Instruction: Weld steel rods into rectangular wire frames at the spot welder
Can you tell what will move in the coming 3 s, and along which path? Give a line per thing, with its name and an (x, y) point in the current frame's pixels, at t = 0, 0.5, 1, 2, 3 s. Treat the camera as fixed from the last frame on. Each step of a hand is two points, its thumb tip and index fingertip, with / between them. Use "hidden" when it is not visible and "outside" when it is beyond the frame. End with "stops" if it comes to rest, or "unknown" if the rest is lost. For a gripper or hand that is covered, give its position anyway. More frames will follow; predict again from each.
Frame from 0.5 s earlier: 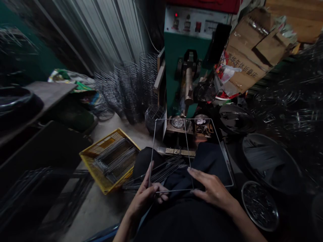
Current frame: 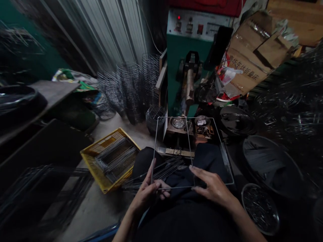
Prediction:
rectangular wire frame: (189, 151) (190, 147) (190, 148) (184, 104) (182, 101)
thin steel cross rod: (190, 150) (190, 149) (191, 149) (183, 104) (181, 101)
left hand: (161, 182)/(154, 162) (163, 180)/(154, 161) (164, 179)/(155, 160) (164, 123)/(161, 113) (163, 118)/(162, 109)
right hand: (196, 188)/(189, 168) (195, 185)/(189, 166) (196, 186)/(190, 164) (191, 124)/(191, 114) (205, 109)/(205, 111)

